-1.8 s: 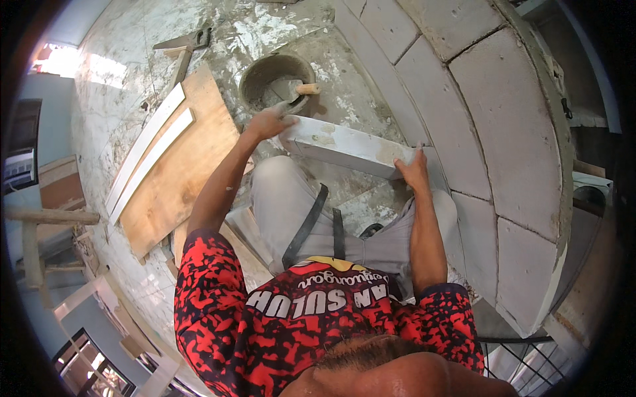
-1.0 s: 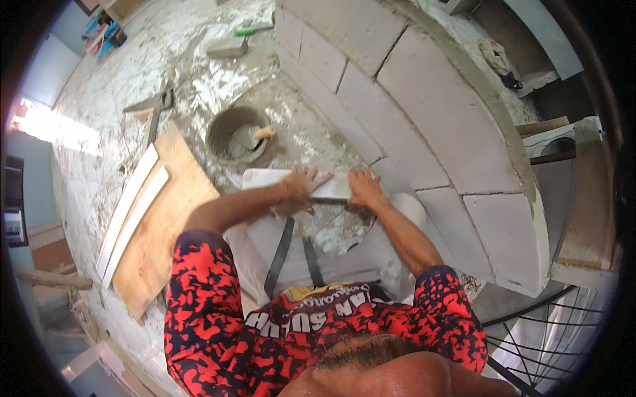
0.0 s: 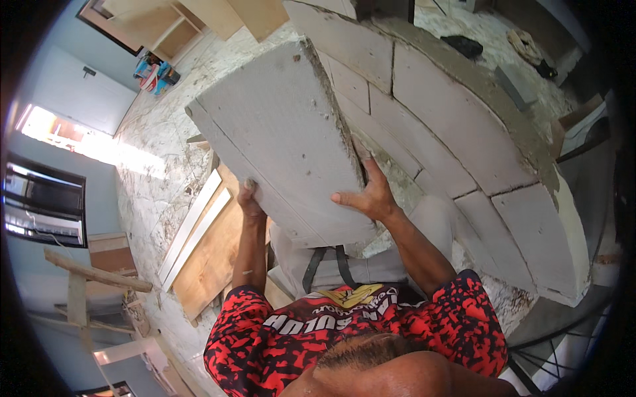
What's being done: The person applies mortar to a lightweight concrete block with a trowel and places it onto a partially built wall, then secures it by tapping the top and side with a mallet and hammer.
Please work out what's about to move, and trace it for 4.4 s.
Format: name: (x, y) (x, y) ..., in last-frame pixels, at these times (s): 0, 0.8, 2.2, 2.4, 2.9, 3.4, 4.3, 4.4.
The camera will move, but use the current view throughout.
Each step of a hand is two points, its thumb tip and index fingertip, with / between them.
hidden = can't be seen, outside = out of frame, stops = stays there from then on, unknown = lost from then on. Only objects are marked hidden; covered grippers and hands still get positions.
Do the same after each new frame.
large light-grey concrete block: (283, 144) (339, 177) (297, 201) (293, 204) (314, 205) (319, 202) (333, 194) (338, 191)
wooden-handled trowel: hidden hidden (297, 142) (312, 159) (347, 161) (358, 187) (382, 182) (388, 183)
left hand: (248, 183)/(255, 156) (307, 203)/(288, 171) (297, 222)/(278, 207) (290, 224)/(270, 207) (308, 236)/(295, 206) (308, 228)/(294, 193) (323, 215)/(306, 178) (328, 212)/(312, 174)
right hand: (333, 198)/(352, 140) (374, 207)/(369, 169) (340, 158)/(334, 148) (355, 158)/(346, 149) (362, 209)/(368, 200) (362, 242)/(368, 229) (369, 231)/(374, 225) (375, 232)/(380, 221)

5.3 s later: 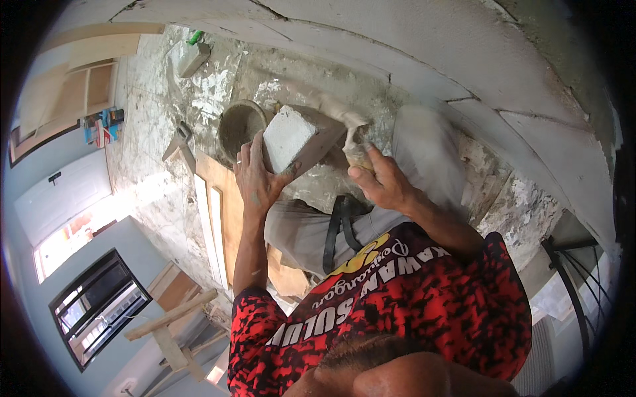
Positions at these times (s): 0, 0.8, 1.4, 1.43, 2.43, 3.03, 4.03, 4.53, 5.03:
wooden-handled trowel: (344, 115) (332, 110) (345, 129) (356, 132) (347, 130) (353, 126) (346, 118) (350, 128) (336, 120)
left hand: (298, 169)/(262, 134) (299, 166)/(261, 132) (299, 165)/(262, 133) (298, 165)/(261, 133) (300, 166)/(263, 134) (301, 165)/(267, 133) (282, 153)/(249, 123) (271, 146)/(239, 120) (282, 148)/(247, 120)
right hand: (352, 174)/(355, 152) (346, 162)/(356, 148) (348, 162)/(359, 166) (348, 161)/(358, 162) (348, 152)/(360, 144) (348, 150)/(357, 148) (351, 153)/(361, 135) (348, 161)/(356, 137) (341, 159)/(349, 137)

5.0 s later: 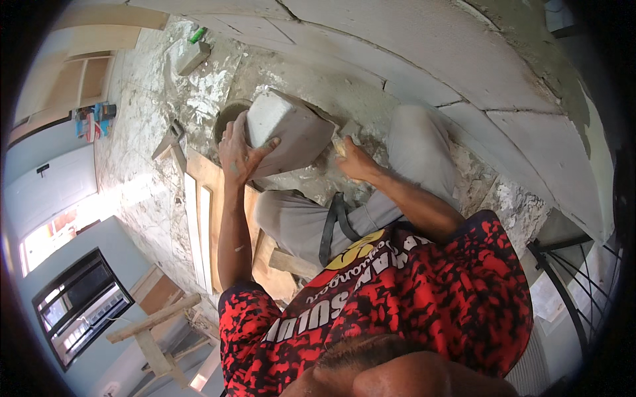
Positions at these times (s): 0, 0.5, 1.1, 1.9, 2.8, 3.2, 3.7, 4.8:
large light-grey concrete block: (288, 134) (292, 131) (290, 136) (288, 122) (293, 128) (288, 131) (292, 128) (301, 129)
wooden-handled trowel: (331, 123) (343, 123) (346, 134) (344, 121) (319, 121) (319, 108) (332, 113) (329, 119)
left hand: (277, 143)/(246, 114) (295, 139)/(259, 110) (270, 154)/(303, 129) (291, 144)/(261, 117) (298, 149)/(264, 129) (299, 148)/(264, 128) (301, 148)/(266, 130) (305, 155)/(270, 134)
right hand: (333, 161)/(342, 141) (337, 157)/(347, 141) (348, 165)/(351, 163) (349, 168)/(357, 146) (334, 164)/(336, 138) (332, 157)/(336, 137) (335, 145)/(345, 132) (342, 155)/(352, 129)

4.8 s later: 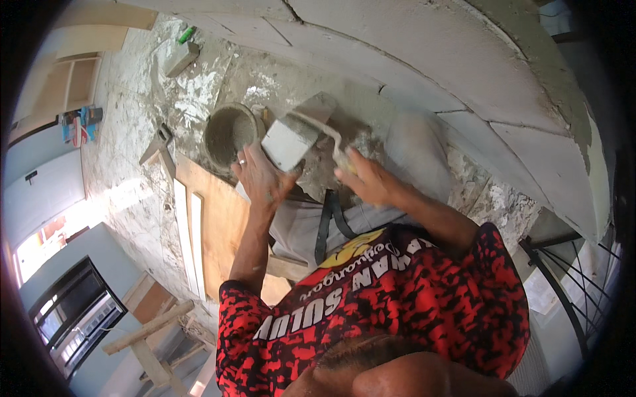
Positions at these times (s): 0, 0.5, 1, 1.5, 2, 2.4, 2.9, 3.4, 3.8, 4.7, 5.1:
large light-grey concrete block: (293, 137) (287, 135) (290, 133) (291, 132) (291, 130) (292, 130) (292, 128) (286, 124) (275, 125) (285, 135) (273, 150)
wooden-handled trowel: (323, 127) (323, 121) (330, 115) (332, 107) (334, 102) (334, 104) (344, 110) (346, 110) (316, 118) (329, 192) (329, 192)
left hand: (298, 165)/(261, 143) (294, 160)/(258, 143) (295, 160)/(258, 141) (293, 154)/(258, 137) (294, 156)/(258, 137) (295, 156)/(259, 137) (296, 155)/(259, 135) (280, 138)/(245, 122) (279, 134)/(242, 118) (285, 148)/(257, 117) (271, 187)/(245, 146)
right hand: (336, 164)/(346, 136) (326, 153)/(336, 140) (334, 141)/(343, 126) (334, 133)/(343, 121) (334, 133)/(343, 123) (333, 131)/(338, 115) (344, 137)/(353, 120) (352, 144)/(359, 123) (322, 147)/(330, 121) (328, 154)/(348, 122) (312, 153)/(293, 111)

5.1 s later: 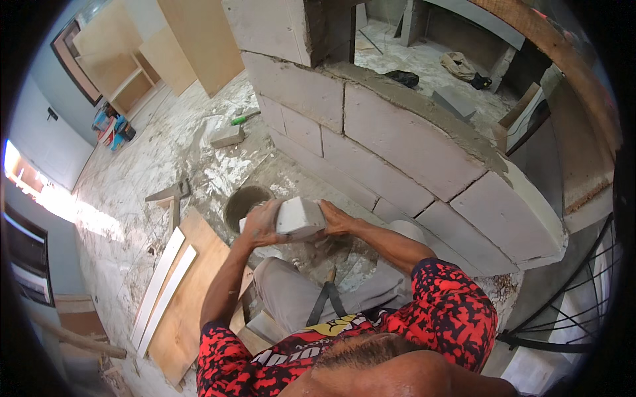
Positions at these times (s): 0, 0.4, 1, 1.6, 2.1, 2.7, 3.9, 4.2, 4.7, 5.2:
large light-grey concrete block: (296, 218) (313, 172) (389, 124) (417, 63) (415, 66) (425, 81) (424, 79) (433, 80) (432, 85) (424, 89)
rubber mallet with wooden handle: hidden hidden hidden outside outside outside (562, 43) (509, 27) (521, 104) (500, 68)
left hand: (290, 237)/(285, 199) (181, 174)/(174, 152) (361, 162)/(375, 150) (412, 92)/(410, 108) (390, 112)/(385, 115) outside (408, 17)/(398, 19) (420, 50)/(412, 46) (417, 60)/(408, 63) (412, 64)/(402, 67)
right hand: (320, 236)/(315, 201) (314, 158)/(334, 84) (413, 122)/(411, 40) (420, 38)/(401, 0) (415, 43)/(398, 6) (415, 41)/(407, 7) unknown

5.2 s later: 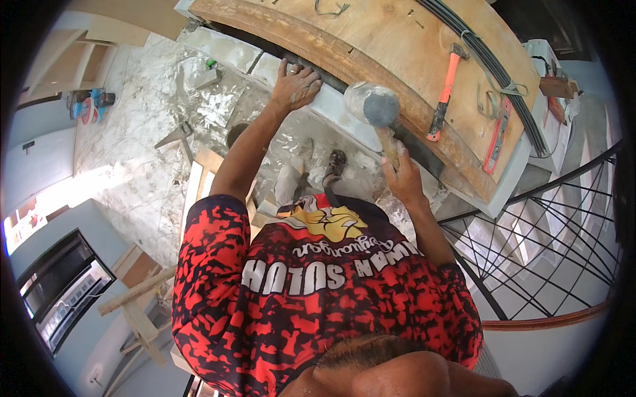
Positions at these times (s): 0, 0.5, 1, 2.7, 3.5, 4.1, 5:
large light-grey concrete block: (326, 101) (318, 101) (296, 90) (325, 107) (277, 78) (308, 97) (299, 87)
rubber mallet with wooden handle: (375, 111) (357, 101) (287, 71) (410, 170) (316, 80) (278, 61) (311, 70)
left hand: (318, 82)/(314, 77) (318, 81)/(317, 73) (274, 62)/(273, 58) (323, 94)/(323, 87) (341, 102)/(344, 86) (344, 106)/(345, 94) (345, 108)/(354, 91)
right hand: (386, 162)/(396, 143) (365, 150)/(374, 129) (306, 116)/(319, 101) (395, 195)/(389, 193) (339, 137)/(351, 109) (307, 103)/(314, 81) (325, 124)/(338, 105)

